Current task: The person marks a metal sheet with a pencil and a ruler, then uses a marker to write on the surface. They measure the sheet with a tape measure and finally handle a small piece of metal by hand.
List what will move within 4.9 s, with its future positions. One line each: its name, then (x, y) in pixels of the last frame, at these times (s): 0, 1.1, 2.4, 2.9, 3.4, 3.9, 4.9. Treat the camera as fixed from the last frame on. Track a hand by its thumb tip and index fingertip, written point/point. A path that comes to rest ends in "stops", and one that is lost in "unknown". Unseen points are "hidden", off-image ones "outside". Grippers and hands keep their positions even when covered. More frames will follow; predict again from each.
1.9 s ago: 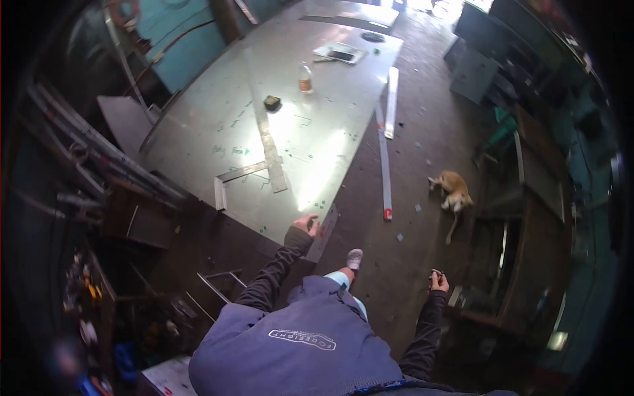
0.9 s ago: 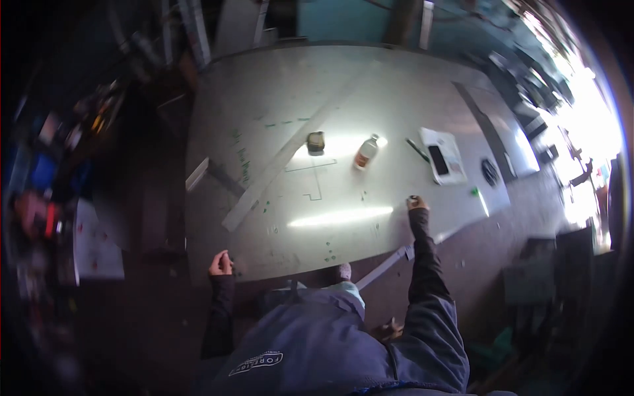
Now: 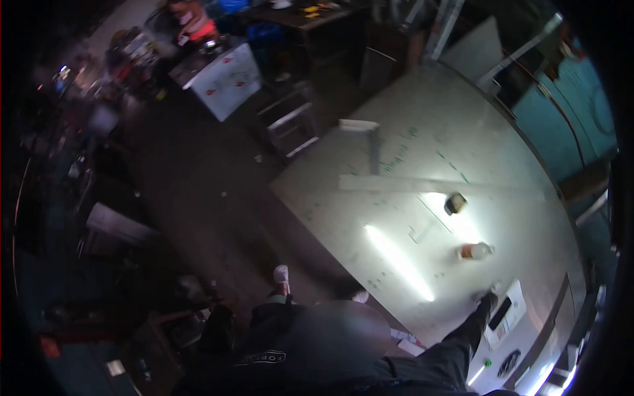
green and white marker: hidden (274, 121) (379, 32) (409, 25) (452, 33) (486, 56) (511, 83)
small yellow and black pencil-like tool: hidden hidden (397, 86) (435, 86) (427, 87) (429, 82) (422, 87)
green marker cap: hidden hidden (380, 43) (413, 34) (455, 41) (487, 65) (508, 90)
left hand: (234, 303)/(237, 302) (200, 173)/(203, 174) (381, 37)/(382, 38) (411, 29)/(412, 32) (454, 36)/(456, 41) (488, 59)/(489, 64) (511, 88)/(510, 90)
right hand: (497, 293)/(500, 297) (277, 132)/(276, 135) (393, 80)/(393, 86) (433, 81)/(433, 86) (429, 82)/(427, 89) (432, 80)/(427, 82) (432, 92)/(419, 91)

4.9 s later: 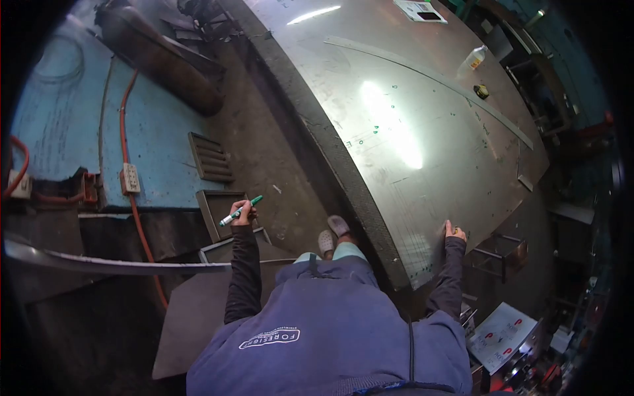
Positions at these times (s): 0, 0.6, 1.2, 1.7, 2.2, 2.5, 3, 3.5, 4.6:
green and white marker: (241, 211) (253, 100) (279, 77) (280, 50) (313, 47) outside (359, 52) (374, 73) (416, 128)
small yellow and black pencil-like tool: (456, 231) (399, 174) (304, 103) (281, 72) (341, 119) (376, 152) (423, 205) (428, 239) (441, 216)
green marker cap: (257, 200) (273, 99) (293, 86) (278, 59) (312, 63) (405, 166) (424, 204) hidden (442, 214)
left hand: (247, 201)/(246, 201) (262, 98)/(261, 96) (287, 77)/(287, 76) (279, 54)/(281, 57) (317, 55)/(316, 57) outside (369, 48)/(372, 55) (389, 79)/(386, 79) (427, 133)/(422, 130)
right hand: (447, 221)/(455, 230) (450, 223)/(454, 233) (293, 96)/(299, 97) (272, 64)/(274, 72) (307, 60)/(316, 65) (399, 159)/(406, 165) (423, 199)/(425, 203) (427, 229)/(430, 238) (439, 209)/(446, 212)

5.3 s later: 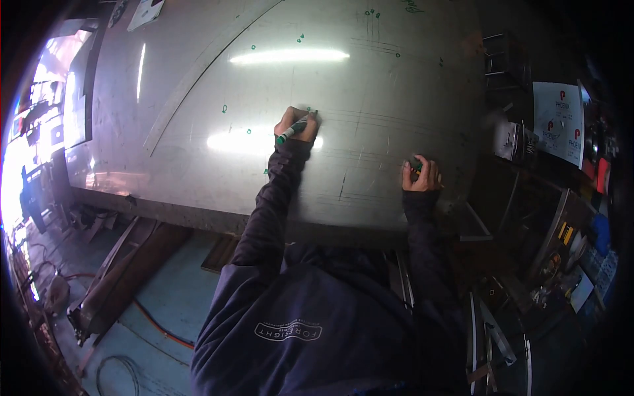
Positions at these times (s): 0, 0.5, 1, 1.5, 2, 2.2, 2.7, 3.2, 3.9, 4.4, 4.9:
green and white marker: (294, 129) (296, 137) (293, 135) (290, 162) (292, 164) (292, 164) (287, 184) (288, 180) (288, 175) (291, 175) (294, 179)
small yellow and black pencil-like tool: (417, 170) (416, 171) (417, 172) (417, 171) (417, 171) (417, 170) (399, 199) stops
green marker cap: (417, 165) (417, 166) (416, 166) (417, 166) (418, 166) (417, 165) (407, 179) (396, 193) stops
left hand: (312, 116)/(305, 118) (312, 123)/(305, 124) (313, 126)/(307, 127) (306, 147)/(299, 149) (310, 149)/(302, 152) (308, 152)/(301, 153) (300, 172)/(293, 169) (298, 166)/(290, 163) (299, 161)/(291, 158) (300, 160)/(291, 159) (304, 165)/(297, 163)
right hand: (408, 164)/(418, 157) (408, 164)/(418, 157) (410, 164)/(420, 159) (409, 164)/(418, 157) (409, 164)/(418, 157) (408, 164)/(417, 157) (392, 189)/(404, 175) stops

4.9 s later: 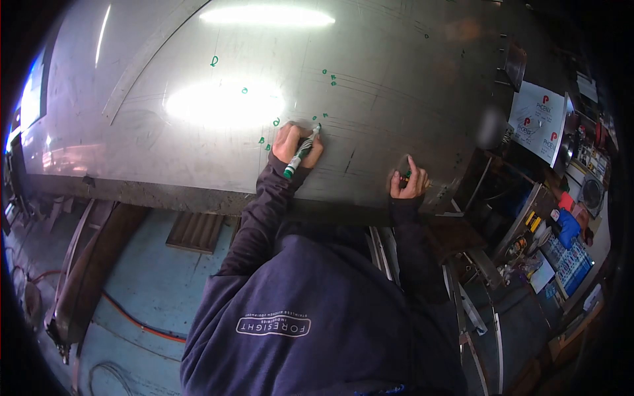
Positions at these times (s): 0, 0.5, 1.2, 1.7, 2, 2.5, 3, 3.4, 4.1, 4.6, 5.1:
green and white marker: (301, 152) (297, 158) (298, 160) (290, 183) (296, 201) (301, 193) (299, 194) (306, 196) (302, 204) stops
left hand: (314, 136)/(307, 133) (312, 143)/(306, 140) (310, 144)/(302, 141) (305, 168)/(298, 166) (308, 186)/(302, 184) (309, 175)/(303, 175) (311, 178)/(304, 177) (317, 181)/(310, 180) (315, 190)/(308, 189) stops

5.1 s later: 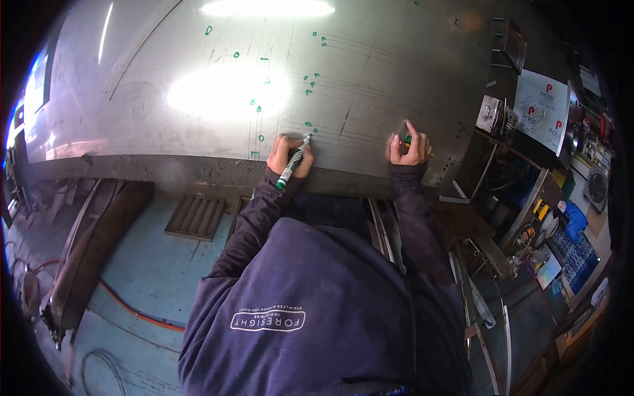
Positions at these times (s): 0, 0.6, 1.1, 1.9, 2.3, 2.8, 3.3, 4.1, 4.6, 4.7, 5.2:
green and white marker: (293, 163) (292, 162) (290, 168) (286, 179) (290, 177) (287, 186) (288, 185) (316, 179) (339, 176) stops
left hand: (307, 146)/(298, 145) (303, 144)/(294, 144) (303, 152)/(294, 150) (300, 163)/(293, 163) (303, 163)/(296, 162) (299, 171)/(292, 171) (300, 170)/(293, 170) (338, 167)/(325, 166) (358, 156)/(346, 161) stops
right hand: (399, 137)/(409, 123) (398, 137)/(409, 123) (398, 136)/(409, 122) (398, 137)/(409, 123) (398, 137)/(409, 124) (398, 137)/(408, 123) (398, 137)/(408, 123) (401, 141)/(414, 129) (450, 166)/(465, 163) (449, 165)/(461, 163) (450, 164)/(454, 163)

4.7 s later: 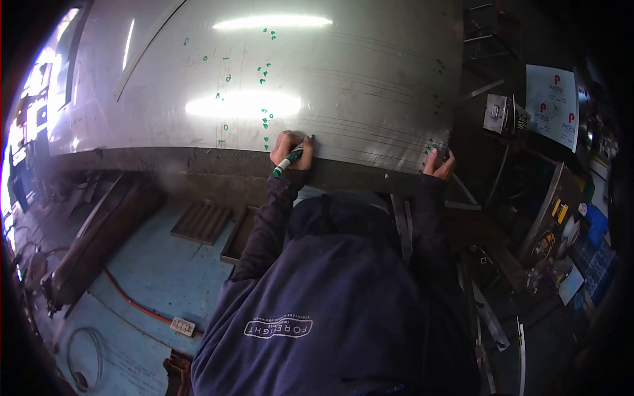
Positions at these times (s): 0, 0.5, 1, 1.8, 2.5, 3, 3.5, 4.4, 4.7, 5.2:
green and white marker: (291, 157) (290, 160) (287, 160) (290, 159) (293, 159) (294, 160) (296, 160) (314, 158) (316, 159) (322, 164)
left hand: (308, 136)/(298, 142) (306, 138)/(298, 143) (305, 138)/(296, 144) (305, 139)/(295, 147) (310, 140)/(301, 147) (313, 141)/(303, 147) (320, 144)/(310, 150) (335, 146)/(325, 151) (339, 147)/(327, 151) (344, 148)/(332, 149)

